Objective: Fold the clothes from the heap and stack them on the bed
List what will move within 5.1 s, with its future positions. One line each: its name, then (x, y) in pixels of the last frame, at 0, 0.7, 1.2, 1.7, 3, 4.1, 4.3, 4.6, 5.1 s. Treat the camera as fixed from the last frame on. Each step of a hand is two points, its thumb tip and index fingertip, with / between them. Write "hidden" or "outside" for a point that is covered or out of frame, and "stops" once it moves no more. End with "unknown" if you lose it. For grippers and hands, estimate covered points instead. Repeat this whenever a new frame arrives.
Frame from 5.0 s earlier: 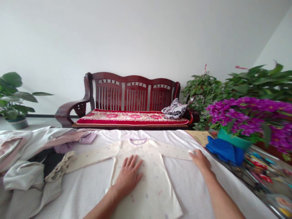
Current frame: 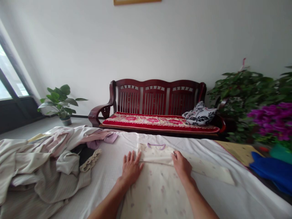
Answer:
cream patterned shirt with lilac collar: (156, 181) (153, 180) (158, 181) (159, 183) (163, 183) (165, 179) (165, 179) (165, 180) (160, 179)
left hand: (142, 163)/(140, 152) (151, 156)/(149, 148) (151, 157)/(150, 148) (154, 166)/(154, 155) (151, 168)/(153, 157) (162, 155)/(160, 154) (165, 154)/(161, 153) (164, 150)/(164, 151) (151, 148)/(151, 141)
right hand: (174, 154)/(174, 154) (154, 167)/(155, 155) (168, 160)/(170, 151) (172, 160)/(171, 153) (216, 161)/(219, 156) (193, 156)/(189, 154) stops

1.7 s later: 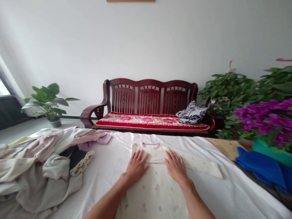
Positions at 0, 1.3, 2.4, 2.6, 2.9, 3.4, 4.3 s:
cream patterned shirt with lilac collar: (154, 181) (158, 181) (159, 177) (159, 177) (160, 178) (155, 177) (155, 177)
left hand: (148, 165)/(148, 154) (146, 167)/(147, 156) (157, 154)/(154, 153) (159, 153)/(156, 152) (158, 149)/(159, 150) (146, 147)/(145, 140) (139, 153)/(141, 147)
right hand: (166, 159)/(165, 151) (206, 157)/(209, 152) (185, 154)/(182, 151) (185, 154)/(182, 152) (187, 154)/(183, 151) (186, 153)/(182, 151) (170, 157)/(168, 150)

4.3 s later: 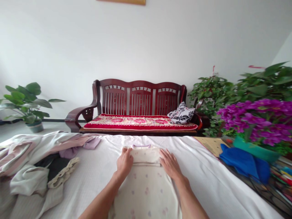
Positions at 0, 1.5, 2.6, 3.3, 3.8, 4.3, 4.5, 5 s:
cream patterned shirt with lilac collar: (146, 179) (142, 181) (143, 188) (144, 190) (143, 189) (143, 182) (143, 170) (143, 170)
left hand: (129, 156)/(131, 149) (137, 161)/(135, 150) (111, 183)/(120, 170) outside/(112, 207) (106, 211)/(110, 212) (110, 190)/(110, 196) (110, 184)/(114, 182) (110, 184)/(112, 171)
right hand: (161, 158)/(158, 151) (145, 158)/(146, 149) (165, 175)/(158, 167) (173, 196)/(167, 187) (172, 200)/(167, 200) (170, 189)/(169, 190) (172, 180)/(170, 183) (174, 182)/(169, 174)

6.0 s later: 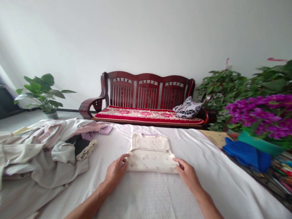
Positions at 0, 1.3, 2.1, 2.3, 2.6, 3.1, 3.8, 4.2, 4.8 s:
cream patterned shirt with lilac collar: (151, 154) (152, 153) (152, 142) stops
left hand: (125, 161)/(129, 155) (123, 167)/(129, 167) (132, 132)/(133, 132) (132, 132)/(134, 130) (133, 133)/(134, 132) (134, 136)/(135, 136) (135, 133)/(138, 131) (145, 141)/(145, 135) (135, 136)/(132, 133)
right hand: (177, 165)/(173, 159) (179, 170)/(175, 167) (171, 136)/(169, 134) (169, 135)/(167, 133) (168, 136)/(166, 134) (170, 141)/(166, 138) (165, 138)/(162, 132) (151, 142)/(151, 136) (168, 141)/(168, 135)

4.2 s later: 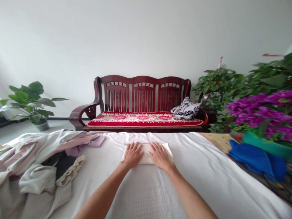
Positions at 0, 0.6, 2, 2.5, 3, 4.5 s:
cream patterned shirt with lilac collar: (146, 154) (148, 153) (158, 152) (163, 154) (161, 155) (162, 152)
left hand: (143, 152)/(142, 145) (131, 147)/(127, 143) (154, 141)/(152, 140) (160, 144)/(159, 143) (160, 143)/(158, 140) (160, 149)/(159, 147)
right hand: (149, 152)/(149, 145) (168, 149)/(168, 143) (148, 163)/(147, 150) (142, 170)/(148, 159) (165, 152)/(163, 152) (170, 151)/(172, 145)

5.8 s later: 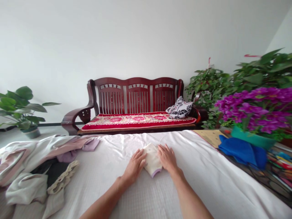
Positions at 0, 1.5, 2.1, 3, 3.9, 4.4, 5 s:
cream patterned shirt with lilac collar: (152, 159) (151, 157) (187, 130) (185, 129) (180, 134) (184, 137) (184, 137)
left hand: (145, 160)/(147, 153) (144, 162)/(146, 153) (140, 164)/(144, 158) (141, 165)/(145, 161) (141, 166)/(146, 161) (141, 168)/(146, 161) (60, 166)/(67, 156)
right hand: (160, 151)/(157, 145) (154, 153)/(157, 143) (192, 128)/(192, 125) (190, 127)/(191, 125) (181, 133)/(182, 129) (168, 141)/(168, 137) (151, 165)/(149, 160)

